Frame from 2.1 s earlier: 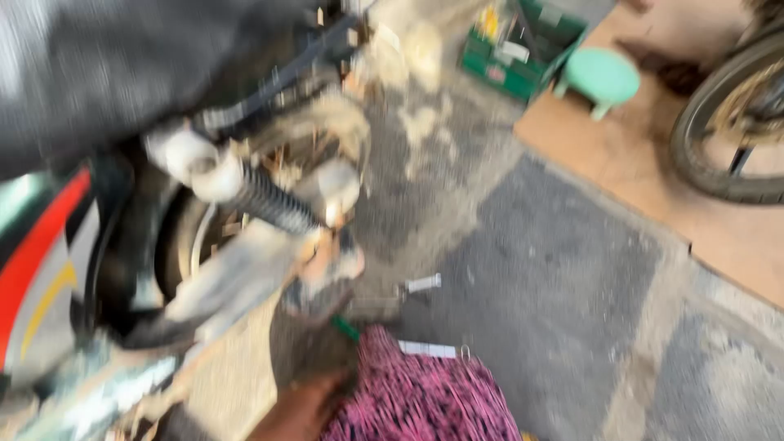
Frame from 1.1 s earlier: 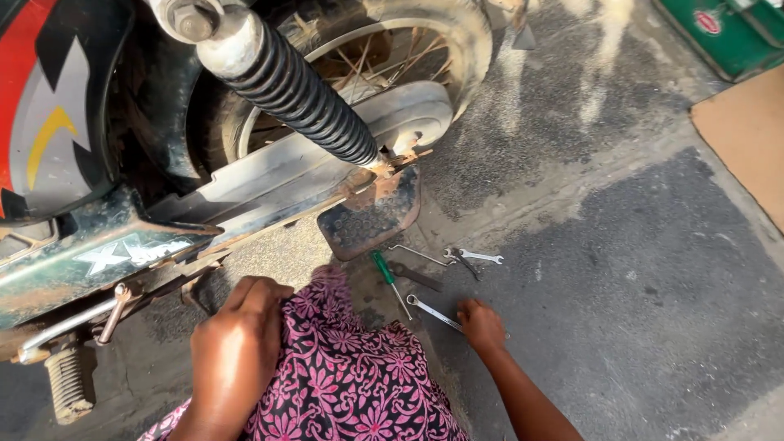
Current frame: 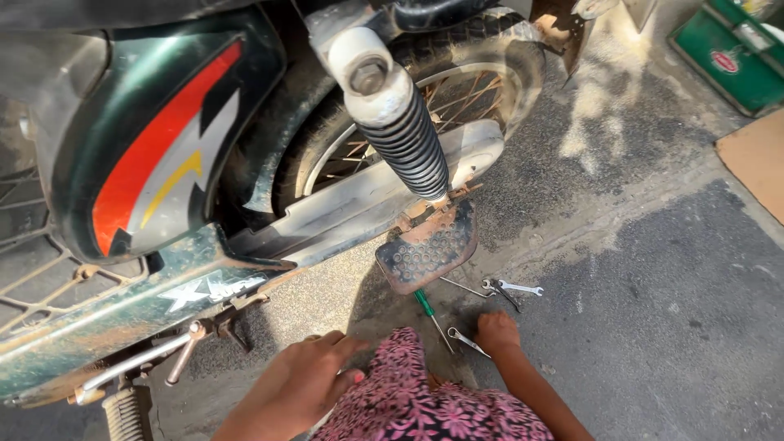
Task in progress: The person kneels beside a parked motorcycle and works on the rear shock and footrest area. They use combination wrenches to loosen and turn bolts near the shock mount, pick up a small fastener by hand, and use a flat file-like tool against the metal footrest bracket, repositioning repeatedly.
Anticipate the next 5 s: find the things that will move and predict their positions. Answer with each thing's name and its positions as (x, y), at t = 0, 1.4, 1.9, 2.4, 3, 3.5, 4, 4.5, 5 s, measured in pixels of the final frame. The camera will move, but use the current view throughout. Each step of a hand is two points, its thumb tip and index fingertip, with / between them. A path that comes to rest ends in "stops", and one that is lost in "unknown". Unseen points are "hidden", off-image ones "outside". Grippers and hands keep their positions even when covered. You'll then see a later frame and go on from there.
dark flat spanner: hidden (514, 279) (528, 286) (574, 269) (505, 222) (491, 196) (473, 185) (470, 185) (522, 257)
left hand: (358, 377)/(365, 342) (395, 380)/(412, 360) (416, 383)/(420, 367) (332, 331)/(319, 319) (391, 295)/(386, 270) (442, 185)/(405, 143) (446, 169)/(429, 161) (444, 172)/(429, 165) (441, 182)/(412, 167)
right hand: (480, 330)/(484, 321) (528, 295)/(519, 285) (541, 304)/(533, 290) (588, 290)/(576, 273) (505, 235)/(510, 221) (496, 205)/(496, 191) (483, 190)/(481, 179) (479, 186)/(478, 175) (523, 262)/(523, 259)

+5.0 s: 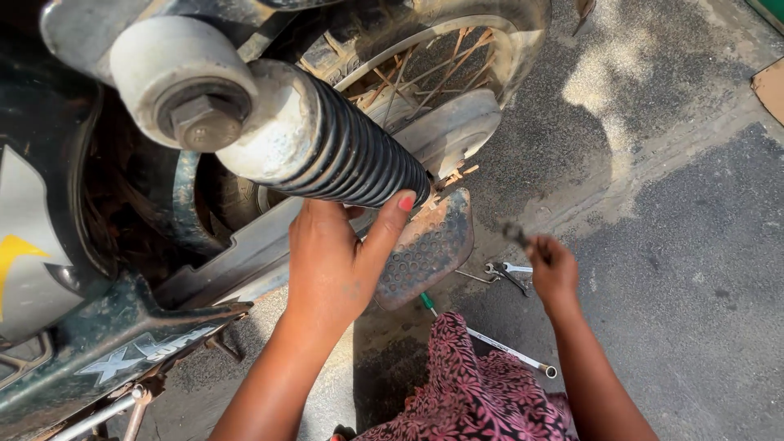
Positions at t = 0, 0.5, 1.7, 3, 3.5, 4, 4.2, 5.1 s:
dark flat spanner: (524, 241) (490, 337) stops
small silver open-end wrench: (521, 268) (521, 268) (526, 286) (456, 211) (451, 214) (450, 215) (453, 222) (510, 306)
long silver ring spanner: (505, 348) (505, 348) (505, 348) (505, 348) (505, 348) (505, 348) (505, 348) (501, 368)
left hand: (406, 200)/(371, 179) outside outside (379, 306)/(375, 319) (382, 310)/(377, 323) (381, 312)/(371, 330) (381, 313)/(374, 330) (377, 319)/(369, 335)
right hand: (525, 249)/(526, 245) (499, 363)/(489, 341) (525, 309)/(522, 292) (476, 209)/(468, 205) (469, 205)/(455, 199) (470, 206)/(457, 202) (469, 217)/(462, 212) (501, 333)/(510, 329)

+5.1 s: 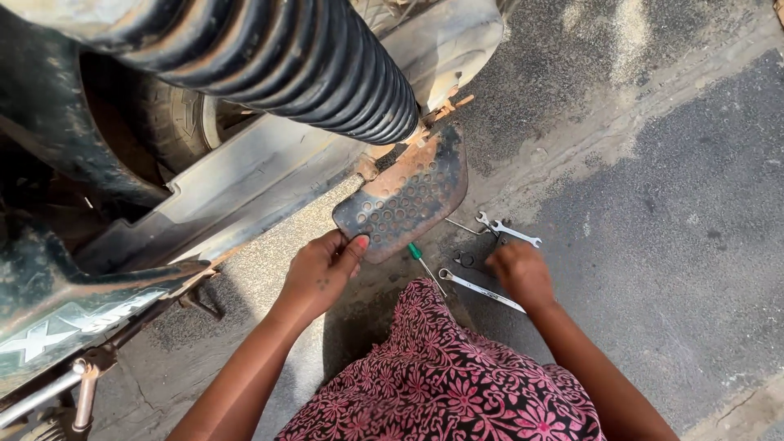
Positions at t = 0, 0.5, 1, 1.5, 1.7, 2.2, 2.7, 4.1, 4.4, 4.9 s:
long silver ring spanner: (492, 295) (525, 246) (517, 96) (498, 64) (497, 67) (492, 73) (495, 66) (498, 54) (506, 71) (504, 124)
left hand: (365, 240)/(355, 260) (362, 239)/(353, 262) (365, 238)/(357, 254) (366, 234)/(356, 255) (365, 233)/(357, 253) (359, 227)/(354, 247) (359, 229)/(350, 248) (339, 207)/(314, 212) (360, 72)/(282, 36) (354, 54)/(301, 33)
right hand: (490, 265)/(500, 260) (519, 252)/(518, 250) (487, 108)/(487, 113) (480, 85)/(478, 86) (481, 89)/(481, 86) (478, 90)/(477, 85) (476, 88)/(501, 68) (469, 98)/(505, 62) (479, 113)/(522, 79) (471, 146)/(510, 139)

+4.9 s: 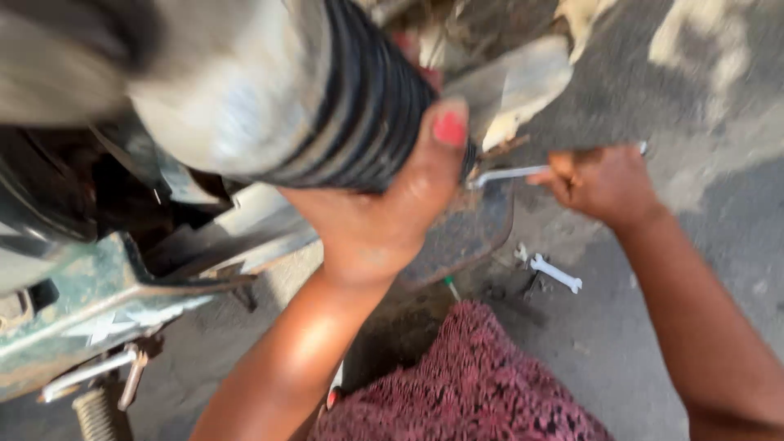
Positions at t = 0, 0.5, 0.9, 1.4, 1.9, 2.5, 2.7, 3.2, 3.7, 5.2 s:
long silver ring spanner: (559, 167) (572, 108) (570, 118) (562, 128) (575, 127) (555, 143) (553, 157) (547, 170) (538, 196) (558, 152)
left hand: (447, 113)/(396, 82) (445, 102)/(378, 52) (448, 104)/(383, 61) (455, 103)/(400, 71) (469, 105)/(400, 62) (463, 109)/(402, 65) (453, 107)/(396, 64) (450, 113)/(398, 77) (429, 114)/(353, 60) (445, 114)/(376, 79)
right hand: (521, 183)/(562, 182) (537, 145)/(595, 106) (535, 151)/(593, 118) (533, 153)/(590, 130) (539, 155)/(590, 139) (530, 166)/(578, 152) (527, 178)/(577, 175) (524, 181)/(562, 178) (526, 193)/(550, 215) (564, 161)/(559, 150)

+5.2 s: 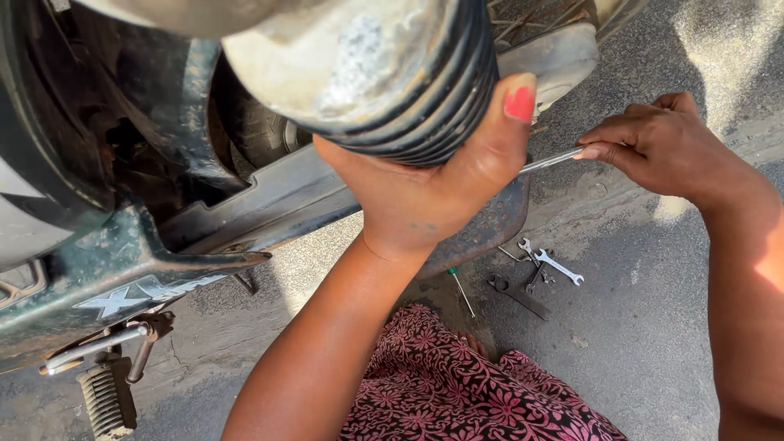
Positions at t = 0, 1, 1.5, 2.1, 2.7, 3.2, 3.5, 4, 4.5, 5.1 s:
long silver ring spanner: (586, 149) (574, 159) (573, 156) (567, 147) (589, 138) (589, 143) (580, 138) (575, 155) (569, 150) (575, 157)
left hand: (522, 90)/(451, 54) (512, 81)/(452, 52) (514, 85)/(463, 56) (499, 65)/(458, 64) (523, 78)/(471, 60) (520, 96)/(462, 43) (517, 90)/(455, 33) (538, 78)/(469, 28) (517, 76)/(421, 3) (530, 75)/outside
right hand: (592, 158)/(586, 148) (572, 165)/(576, 157) (561, 161)/(596, 155) (557, 156)/(584, 150) (574, 160)/(618, 140) (577, 167)/(617, 146) (566, 159)/(604, 137) (561, 169)/(594, 163) (559, 148)/(596, 148) (560, 161)/(584, 144)

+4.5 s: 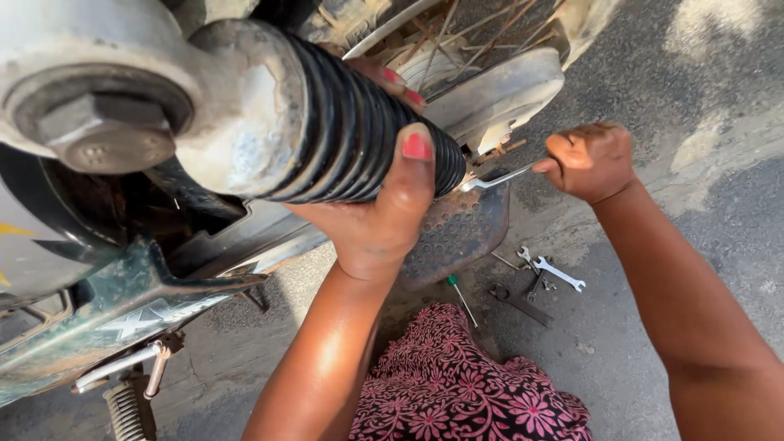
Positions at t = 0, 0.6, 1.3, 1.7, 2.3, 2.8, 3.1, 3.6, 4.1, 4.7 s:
long silver ring spanner: (543, 163) (547, 170) (558, 162) (563, 164) (566, 160) (561, 162) (576, 155) (563, 152) (572, 145) (548, 139)
left hand: (423, 131)/(341, 76) (428, 133)/(334, 74) (441, 130)/(378, 89) (442, 124)/(394, 95) (440, 132)/(375, 87) (435, 149)/(356, 99) (439, 151)/(357, 98) (433, 136)/(371, 92) (442, 128)/(382, 99) (428, 124)/(376, 99)
right hand: (532, 162)/(570, 159) (533, 175)/(555, 157) (547, 164)/(590, 160) (550, 168)/(591, 162) (568, 173)/(597, 151) (565, 178)/(593, 154) (562, 181)/(602, 160) (565, 146)/(563, 136) (586, 150)/(592, 139) (550, 141)/(558, 128)

